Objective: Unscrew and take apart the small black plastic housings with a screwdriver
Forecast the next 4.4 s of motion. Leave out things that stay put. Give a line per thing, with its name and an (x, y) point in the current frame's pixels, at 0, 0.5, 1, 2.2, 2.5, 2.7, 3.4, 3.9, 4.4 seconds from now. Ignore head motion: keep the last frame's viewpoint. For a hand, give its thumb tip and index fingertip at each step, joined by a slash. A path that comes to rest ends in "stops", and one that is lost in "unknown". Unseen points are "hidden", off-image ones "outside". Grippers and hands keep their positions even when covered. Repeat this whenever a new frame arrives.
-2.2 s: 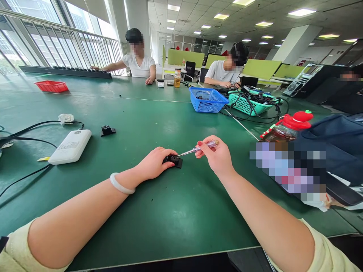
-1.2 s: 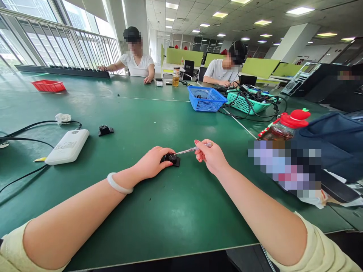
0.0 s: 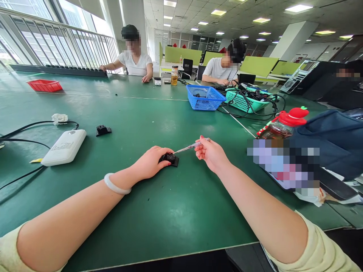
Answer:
right hand: (198, 134)/(197, 142) (194, 136)/(195, 144) (195, 135)/(198, 142) (202, 133)/(207, 142) stops

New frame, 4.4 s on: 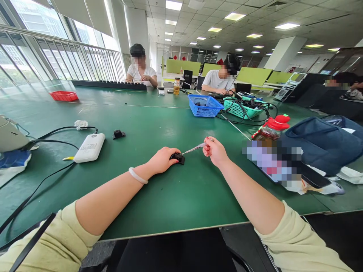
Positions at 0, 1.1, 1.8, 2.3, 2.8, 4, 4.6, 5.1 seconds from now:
clear-handled screwdriver: (196, 147) (196, 149) (195, 150) (194, 151) (196, 158) (196, 153) (200, 146) (203, 146)
small black plastic housing: (178, 158) (179, 158) (178, 158) (177, 158) (178, 158) (177, 157) (176, 155) (166, 158)
left hand: (178, 160)/(180, 155) (178, 160)/(181, 155) (178, 160)/(181, 155) (177, 160)/(181, 154) (179, 161)/(181, 154) (179, 162)/(181, 154) (175, 154)/(178, 147) (185, 172)/(187, 154)
right hand: (203, 137)/(207, 143) (204, 139)/(207, 144) (201, 141)/(205, 147) (200, 144)/(204, 148) (201, 143)/(206, 149) (196, 150)/(199, 153) (212, 136)/(212, 144) (215, 138)/(215, 145)

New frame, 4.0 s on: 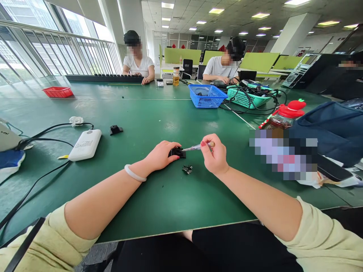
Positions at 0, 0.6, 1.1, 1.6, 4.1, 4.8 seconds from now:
clear-handled screwdriver: (197, 147) (202, 139) (205, 139) stops
small black plastic housing: (178, 152) (176, 150) (165, 153) (155, 156) hidden hidden
left hand: (179, 157)/(181, 148) (174, 149)/(178, 141) (186, 167)/(188, 148) (186, 159)/(188, 153) unknown
right hand: (197, 143)/(201, 147) (215, 127)/(216, 136) (218, 129)/(219, 137) stops

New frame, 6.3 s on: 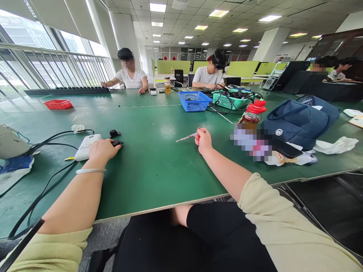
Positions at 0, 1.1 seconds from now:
small black plastic housing: (117, 143) (171, 148)
left hand: (121, 145)/(113, 142) (173, 152)/(171, 142)

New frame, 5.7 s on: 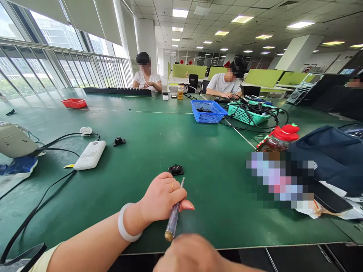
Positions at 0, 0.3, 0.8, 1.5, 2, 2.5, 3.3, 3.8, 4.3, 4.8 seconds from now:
clear-handled screwdriver: (175, 210) (177, 202) (200, 152) (193, 160) (191, 163) (189, 166) (179, 187) (183, 182) (196, 159) (197, 158)
left hand: (195, 204)/(181, 200) (187, 178)/(180, 183) (174, 174)/(172, 161) (173, 174)/(176, 167) stops
right hand: outside/(149, 258) (169, 195)/(164, 181) (205, 145)/(202, 151) (193, 158)/(193, 161) (191, 161)/(190, 165) (186, 166)/(186, 169) (171, 190)/(180, 192) (175, 185)/(182, 188) (195, 150)/(197, 162) (197, 148)/(199, 159)

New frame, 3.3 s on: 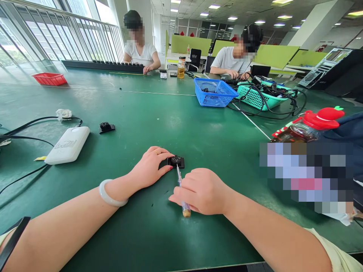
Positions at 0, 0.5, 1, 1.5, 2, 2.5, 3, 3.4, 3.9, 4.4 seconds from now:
clear-handled screwdriver: (182, 190) (187, 183) (205, 153) (205, 151) (201, 150) stops
right hand: (171, 196)/(183, 196) (176, 189)/(186, 191) (205, 141)/(206, 157) (207, 137)/(208, 151) (204, 136)/(205, 148) (203, 136)/(204, 148) (202, 137)/(202, 149) (203, 136)/(202, 148) (204, 136)/(204, 149) (200, 138)/(201, 148)

